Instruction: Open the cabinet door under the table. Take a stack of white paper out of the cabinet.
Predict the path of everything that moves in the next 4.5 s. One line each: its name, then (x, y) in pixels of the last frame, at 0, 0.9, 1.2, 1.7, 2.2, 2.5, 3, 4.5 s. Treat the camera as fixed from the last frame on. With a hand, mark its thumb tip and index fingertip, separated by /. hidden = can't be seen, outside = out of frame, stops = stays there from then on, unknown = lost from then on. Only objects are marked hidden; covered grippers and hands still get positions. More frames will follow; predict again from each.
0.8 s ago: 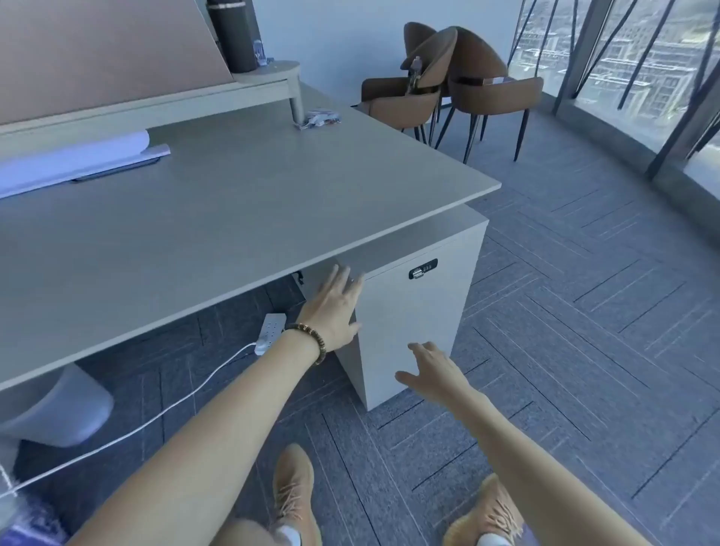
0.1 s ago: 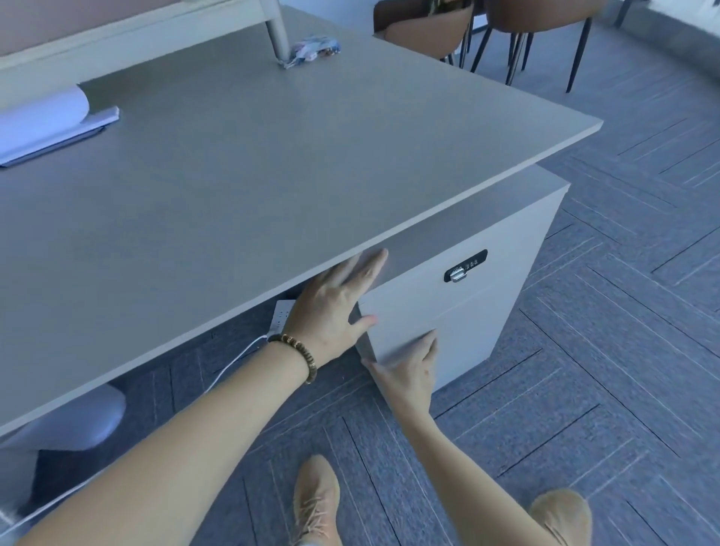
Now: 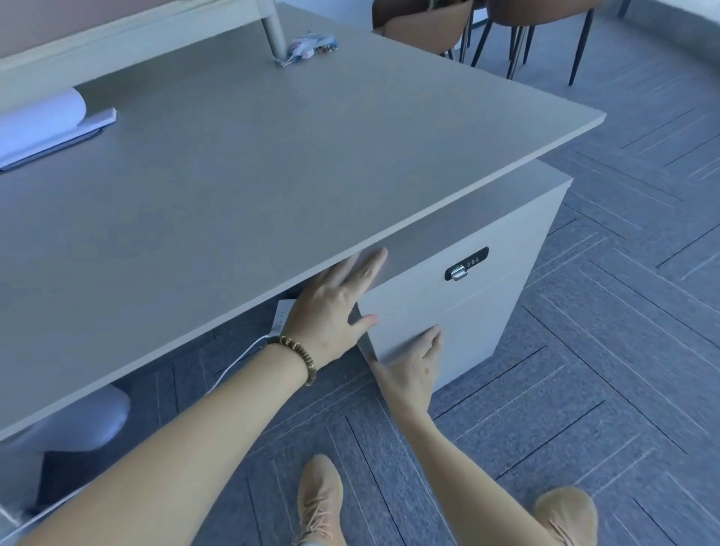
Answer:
grey cabinet door: (452, 335) (542, 388) (564, 380) (588, 362) (597, 360) stops
stack of white paper: hidden (428, 343) (428, 343) (428, 343) (428, 343) (428, 343) (432, 338) (447, 370)
left hand: (378, 314)/(381, 245) (360, 323)/(374, 246) (356, 323)/(375, 247) (377, 340)/(374, 258) (459, 418)/(444, 370) (461, 389)/(442, 382) (428, 367)/(411, 369) (440, 391)/(437, 388)
right hand: (364, 353)/(435, 325) (588, 486)/(585, 451) (641, 461)/(665, 441) (636, 441)/(692, 405) (568, 429)/(584, 410) (498, 379)/(513, 360) (459, 356)/(470, 349) (476, 380)/(478, 378)

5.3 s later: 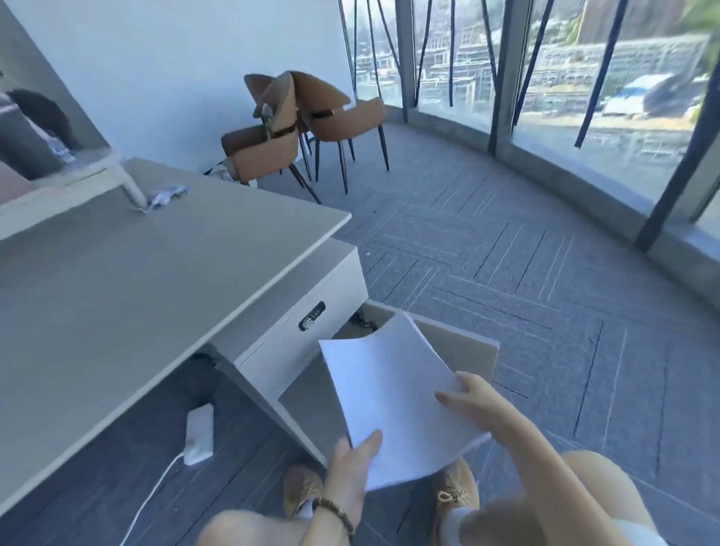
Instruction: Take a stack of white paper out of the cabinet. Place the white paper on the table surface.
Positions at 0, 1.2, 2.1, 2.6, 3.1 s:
stack of white paper: (396, 400) (114, 221) (96, 239) (91, 248) (161, 249)
left hand: (384, 436)/(381, 430) (73, 280)/(87, 275) (88, 301)/(71, 299) (86, 300)/(75, 298) (139, 262)/(134, 278)
right hand: (438, 399)/(440, 399) (169, 203)/(177, 205) (144, 249)/(158, 247) (154, 254)/(172, 255) (192, 228)/(200, 230)

